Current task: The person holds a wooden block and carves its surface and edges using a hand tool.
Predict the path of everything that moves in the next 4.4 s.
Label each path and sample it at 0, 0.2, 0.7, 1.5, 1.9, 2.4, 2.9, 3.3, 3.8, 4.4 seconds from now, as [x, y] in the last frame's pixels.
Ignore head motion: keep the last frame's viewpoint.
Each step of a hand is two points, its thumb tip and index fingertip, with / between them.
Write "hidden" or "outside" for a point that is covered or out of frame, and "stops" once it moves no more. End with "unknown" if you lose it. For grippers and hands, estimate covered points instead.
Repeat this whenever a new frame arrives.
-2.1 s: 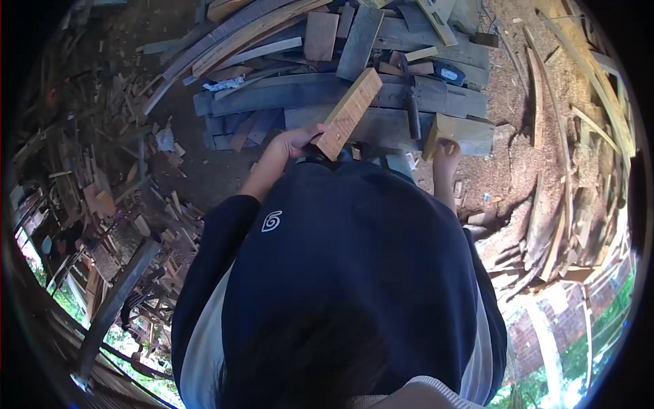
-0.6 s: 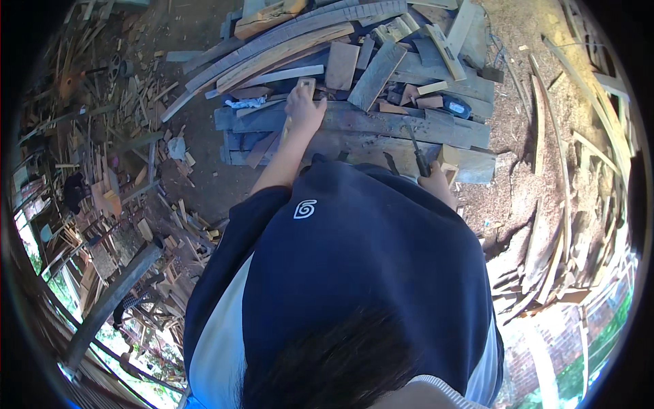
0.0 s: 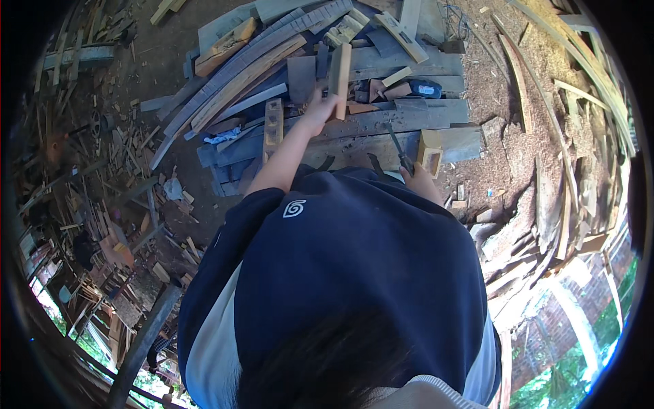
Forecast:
flat rectangular wooden block: [340, 81] [331, 94] [320, 100] [346, 124] [359, 114] [364, 110] [370, 109] stops
chisel with a dark handle: [400, 151] [400, 146] [396, 136] [331, 125] [329, 122] [407, 134] [402, 127] [403, 117] [394, 114] [396, 112]
left hand: [338, 98]/[320, 83] [299, 95]/[339, 101] [313, 113]/[331, 116] [356, 138]/[353, 141] [364, 133]/[357, 133] [359, 128]/[348, 135] [363, 113]/[356, 98] [358, 102]/[352, 79] [354, 84]/[344, 72] [355, 82]/[341, 69]
right hand: [402, 169]/[413, 168] [401, 161]/[410, 160] [399, 149]/[404, 151] [397, 188]/[403, 167] [391, 183]/[398, 164] [404, 175]/[411, 158] [393, 178]/[395, 163] [394, 174]/[398, 159] [393, 179]/[400, 162] [391, 169]/[393, 156]

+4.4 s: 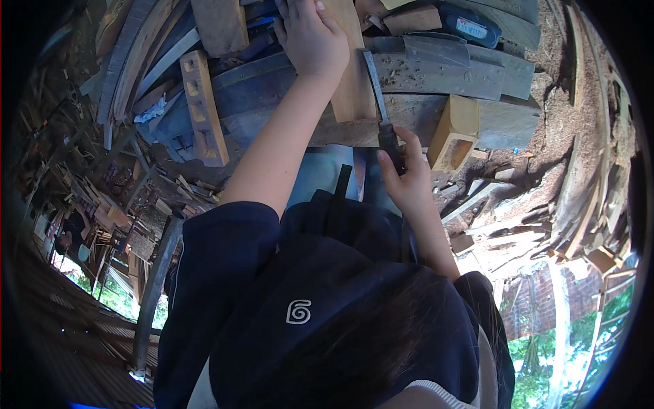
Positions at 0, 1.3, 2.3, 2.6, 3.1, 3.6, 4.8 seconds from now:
flat rectangular wooden block: [349, 57] [348, 57] [348, 52] [349, 52] [346, 53] [349, 51] [354, 37]
chisel with a dark handle: [384, 121] [383, 117] [381, 102] [382, 100] [384, 100] [385, 112] outside
left hand: outside [312, 6]/outside [312, 6]/outside [311, 6]/outside [308, 7]/outside [311, 6]/outside [326, 5]/outside
right hand: [386, 154]/[394, 129] [380, 148]/[387, 119] [378, 135]/[386, 105] [381, 133]/[388, 104] [381, 134]/[388, 105] [380, 139]/[388, 111] [368, 17]/[385, 4]

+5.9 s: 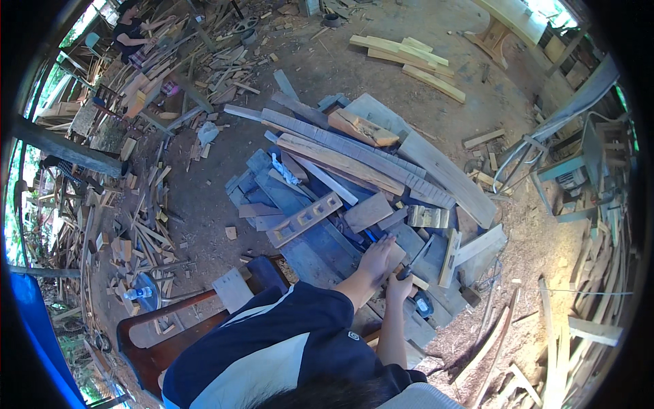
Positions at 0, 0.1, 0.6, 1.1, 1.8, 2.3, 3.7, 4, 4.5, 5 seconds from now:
flat rectangular wooden block: [381, 271] [383, 272] [374, 276] [374, 276] [374, 276] [374, 276] [361, 293] [357, 292] [357, 272] [373, 276]
chisel with a dark handle: [410, 265] [412, 266] [405, 258] [403, 256] [404, 255] [408, 254] [409, 289] [407, 300] [391, 313] [371, 305]
left hand: [388, 251]/[393, 236] [391, 252]/[396, 237] [367, 251]/[380, 240] unknown
right hand: [393, 275]/[401, 272] [394, 275]/[402, 273] [392, 269]/[404, 266] [391, 269]/[402, 268] [393, 268]/[401, 268] [395, 264]/[406, 263] [384, 291]/[395, 290] [381, 301]/[394, 298] [365, 313]/[378, 311] [355, 302]/[362, 306]

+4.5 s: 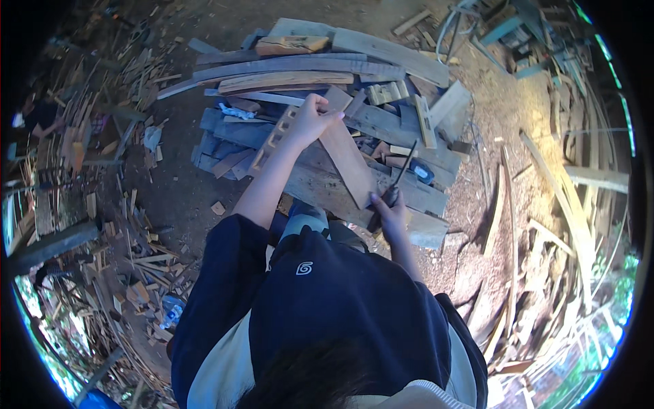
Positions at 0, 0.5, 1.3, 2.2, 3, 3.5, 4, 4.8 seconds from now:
flat rectangular wooden block: [345, 160] [362, 164] [367, 163] [366, 168] [367, 167] [368, 165] [369, 163] [369, 159]
chisel with a dark handle: [395, 185] [374, 194] [372, 204] [371, 194] [374, 184] [373, 189] [379, 169] [376, 166]
left hand: [340, 115]/[327, 100] [365, 140]/[368, 132] stops
right hand: [372, 195]/[383, 190] [358, 198]/[367, 199] [368, 221]/[372, 206] [366, 208]/[372, 193] [367, 201]/[372, 187] [368, 199]/[372, 185] [373, 185]/[377, 172] [374, 176]/[377, 164]

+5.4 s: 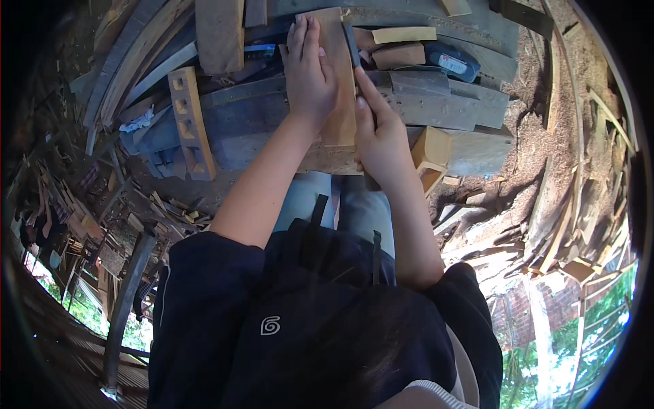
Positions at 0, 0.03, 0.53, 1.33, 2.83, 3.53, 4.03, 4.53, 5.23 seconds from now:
chisel with a dark handle: [359, 77] [357, 79] [375, 86] [373, 76] [364, 77] [371, 74] [362, 72] [355, 70] [350, 53]
right hand: [361, 101]/[361, 72] [359, 104]/[359, 75] [372, 105]/[370, 79] [373, 102]/[372, 73] [363, 105]/[370, 72] [370, 93]/[374, 62] [364, 84]/[365, 55] [357, 95]/[358, 65] [349, 71]/[352, 43]

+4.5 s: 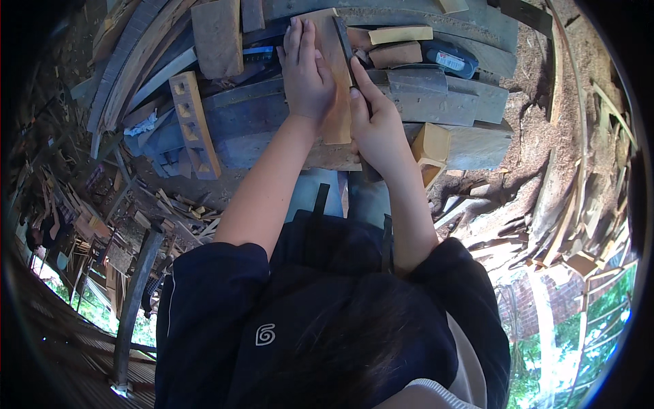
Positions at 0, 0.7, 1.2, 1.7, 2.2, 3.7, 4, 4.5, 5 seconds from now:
flat rectangular wooden block: [331, 77] [328, 77] [331, 76] [326, 76] [330, 75] [317, 74] [332, 75] stops
chisel with a dark handle: [353, 70] [347, 52] [357, 76] [345, 45] [358, 71] [334, 66] [353, 65] [354, 74] [350, 68]
right hand: [355, 94]/[355, 64] [347, 71]/[349, 42] [361, 106]/[357, 76] [344, 72]/[345, 43] [360, 100]/[358, 68] [332, 80]/[346, 43] [355, 84]/[357, 56] [348, 103]/[354, 68] [342, 96]/[353, 61]

